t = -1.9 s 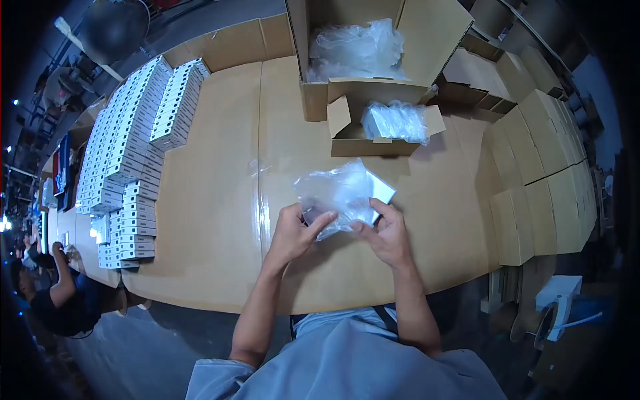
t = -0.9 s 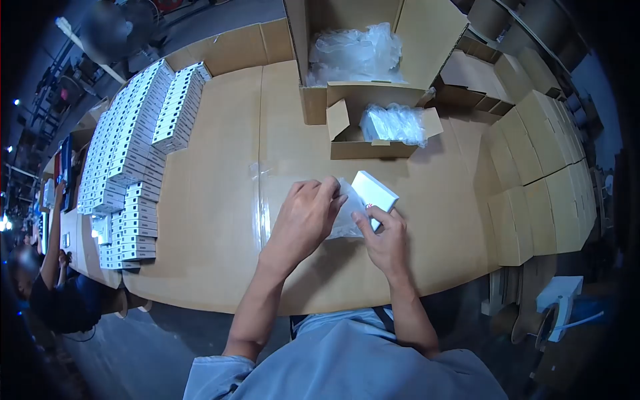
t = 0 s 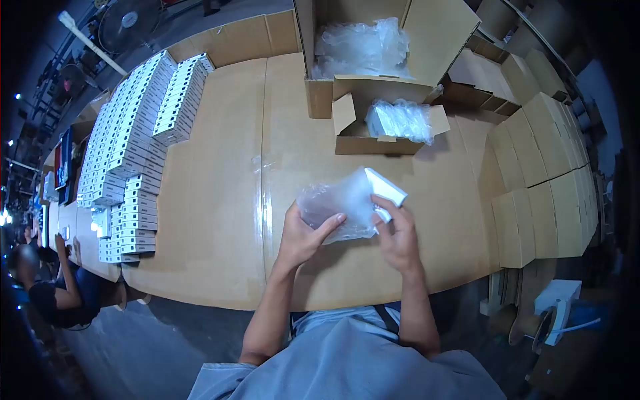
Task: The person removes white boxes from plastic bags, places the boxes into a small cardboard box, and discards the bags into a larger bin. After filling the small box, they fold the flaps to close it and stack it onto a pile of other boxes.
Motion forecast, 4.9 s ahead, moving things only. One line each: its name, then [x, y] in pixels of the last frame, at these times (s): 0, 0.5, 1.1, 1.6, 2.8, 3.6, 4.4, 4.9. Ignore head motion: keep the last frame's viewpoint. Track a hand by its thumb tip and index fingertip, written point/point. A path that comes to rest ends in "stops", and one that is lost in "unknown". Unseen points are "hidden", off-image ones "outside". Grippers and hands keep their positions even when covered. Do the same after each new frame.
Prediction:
white printed box: [383, 194] [374, 165] [365, 184] [351, 197] [346, 212] [350, 210] [347, 213] [352, 216]
clear plastic bag: [336, 208] [353, 228] [345, 226] [346, 233] [345, 214] [348, 211] [346, 212] [350, 218]
left hand: [343, 218]/[329, 194] [354, 235]/[341, 212] [348, 231]/[338, 204] [340, 218]/[340, 209] [315, 202]/[322, 176] [339, 209]/[339, 192] [314, 197]/[334, 200] [339, 218]/[332, 187]
right hand: [376, 212]/[374, 199] [385, 178]/[413, 154] [383, 181]/[395, 167] [358, 186]/[363, 173] [378, 213]/[377, 208] [364, 214]/[364, 201] [357, 226]/[353, 207] [360, 225]/[359, 206]

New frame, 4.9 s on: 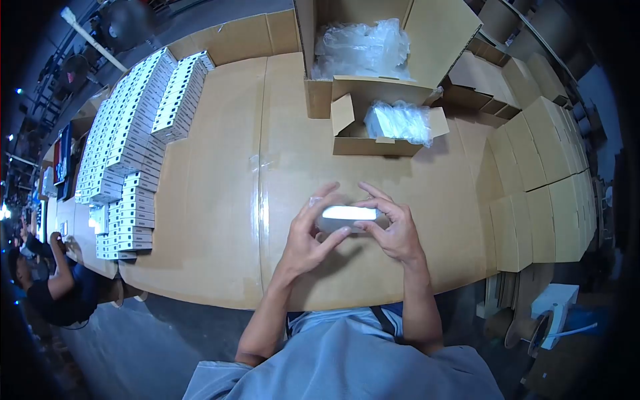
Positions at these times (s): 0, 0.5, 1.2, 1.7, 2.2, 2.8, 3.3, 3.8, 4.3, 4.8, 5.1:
white printed box: [349, 217] [353, 176] [374, 116] [378, 118] [371, 120] stops
clear plastic bag: [347, 219] [350, 175] [370, 115] [375, 117] [370, 118] stops
white printed box: [162, 132] [162, 132] [162, 132] [159, 130] [207, 137] [417, 142] [455, 138] [405, 12] [440, 63] [407, 155] [378, 195]
clear plastic bag: hidden hidden hidden hidden hidden hidden [397, 33] [380, 22] [400, 61] [374, 188] [354, 207]
left hand: [335, 219]/[329, 187] [307, 195]/[303, 166] [175, 139]/[161, 123] [169, 140]/[161, 122] [203, 157]/[200, 148] [402, 50]/[398, 43] [395, 27]/[390, 27] [383, 9]/[379, 13] [368, 71]/[361, 59] [368, 188]/[357, 177] [329, 200]/[328, 203]
right hand: [356, 226]/[356, 208] [374, 194]/[378, 184] [380, 132]/[384, 126] [377, 128]/[384, 131] [335, 177]/[349, 139] [413, 161]/[408, 152] [452, 156]/[446, 151] [385, 34]/[394, 28] [429, 77]/[417, 81] [397, 177]/[393, 168] [369, 218]/[366, 211]

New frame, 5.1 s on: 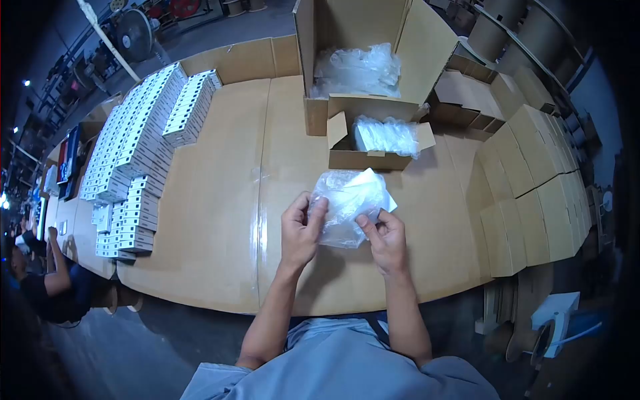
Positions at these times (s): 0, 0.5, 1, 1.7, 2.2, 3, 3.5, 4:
white printed box: [367, 197] [375, 201] [376, 207] [395, 182] [351, 189] [337, 198] [340, 220] [339, 223]
clear plastic bag: [345, 207] [345, 221] [342, 215] [349, 232] [349, 231] [339, 228] [340, 220] [342, 221]
left hand: [323, 199]/[322, 203] [337, 208]/[331, 203] [336, 221]/[318, 191] [351, 244]/[340, 221] [351, 243]/[342, 217] [324, 212]/[329, 206] [308, 206]/[324, 194] [309, 199]/[321, 183]
right hand: [359, 217]/[356, 212] [358, 230]/[364, 225] [357, 235]/[361, 228] [400, 200]/[427, 166] [363, 192]/[365, 162] [364, 216]/[372, 193] [366, 218]/[367, 214] [350, 233]/[353, 215]

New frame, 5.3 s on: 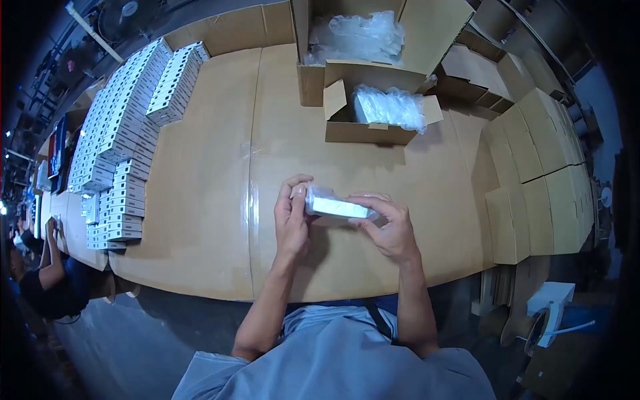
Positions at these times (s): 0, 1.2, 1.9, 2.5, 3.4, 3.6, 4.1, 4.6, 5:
white printed box: [339, 207] [364, 95] [363, 102] [358, 105] stops
clear plastic bag: [338, 205] [362, 94] [361, 101] stops
white printed box: [157, 115] [157, 115] [155, 112] [244, 131] [428, 129] [438, 95] [381, 82] [358, 165] [368, 186]
clear plastic bag: hidden hidden hidden hidden [334, 23] [343, 1] [352, 95] [327, 211] [320, 195]
left hand: [300, 184]/[310, 177] [178, 139]/[168, 122] [161, 123]/[153, 108] [236, 156]/[231, 147] [325, 17]/[321, 18] outside [354, 71]/[355, 77] [311, 202]/[308, 207] [315, 206]/[312, 198]
right hand: [353, 221]/[351, 201] [371, 116]/[379, 106] [362, 112]/[370, 115] [297, 164]/[305, 123] [433, 138]/[426, 135] [441, 111]/[432, 105] [357, 105]/[369, 95] [351, 187]/[357, 192] [354, 209]/[354, 209]

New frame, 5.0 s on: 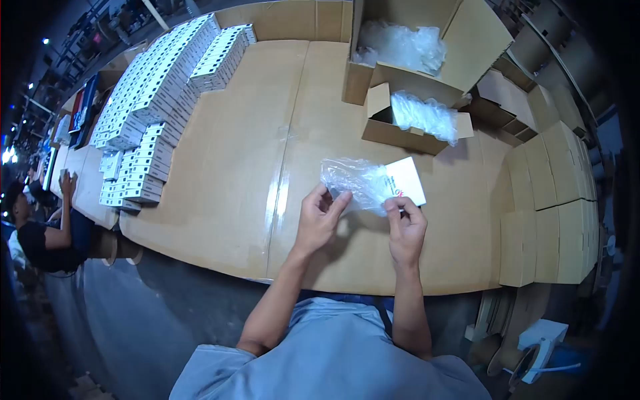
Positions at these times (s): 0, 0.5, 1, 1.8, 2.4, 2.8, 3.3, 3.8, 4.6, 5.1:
white printed box: [400, 184] [403, 182] [398, 187] [402, 196] [427, 163] [401, 177] [388, 193] [375, 186] [383, 198] [382, 203]
clear plastic bag: [355, 185] [367, 206] [363, 197] [360, 206] [375, 220] [370, 218] [372, 225] [368, 212] [380, 197] [381, 200]
left hand: [349, 194]/[347, 187] [350, 203]/[346, 190] [343, 200]/[337, 169] [358, 189]/[331, 143] [372, 227]/[366, 206] [367, 221]/[361, 201] [370, 217]/[369, 203] [347, 193]/[357, 193] [352, 181]/[363, 166] [355, 179]/[364, 163]
right hand: [385, 203]/[384, 204] [392, 199]/[389, 193] [375, 214]/[386, 208] [378, 219]/[384, 218] [424, 184]/[457, 165] [406, 189]/[426, 175] [397, 186]/[405, 174] [392, 208]/[396, 201] [408, 202]/[408, 197] [384, 213]/[396, 188]

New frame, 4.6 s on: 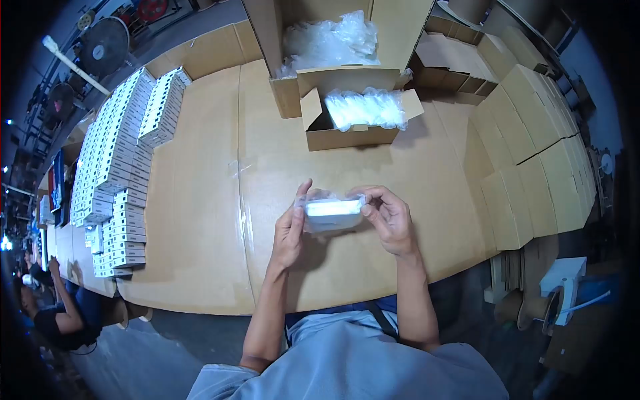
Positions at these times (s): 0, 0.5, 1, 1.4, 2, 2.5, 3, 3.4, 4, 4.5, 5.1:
white printed box: [333, 213] [335, 217] [332, 215] [327, 213] [335, 208] [362, 127] [324, 106] [327, 109] [321, 112] stops
clear plastic bag: [332, 212] [334, 214] [330, 214] [330, 209] [334, 210] [364, 122] [322, 103] [325, 108] [320, 111] stops
white printed box: hidden hidden hidden hidden [148, 137] [148, 137] [148, 137] [148, 137] [158, 142] [269, 133] [382, 117]
left hand: [297, 205]/[309, 183] [300, 202]/[308, 181] [309, 208]/[317, 207] [293, 199]/[311, 201] [310, 198]/[320, 189] [311, 141]/[301, 118] [295, 159]/[279, 123] [177, 148]/[165, 134] [154, 152]/[151, 144] [257, 162]/[252, 152] [350, 16]/[359, 10]
right hand: [362, 209]/[361, 203] [342, 225]/[348, 196] [355, 212]/[354, 209] [338, 224]/[333, 207] [348, 209]/[348, 192] [373, 144]/[381, 134] [329, 121]/[331, 109] [325, 120]/[329, 115] [317, 134]/[324, 110] [282, 152]/[279, 131] [391, 135]/[383, 129]

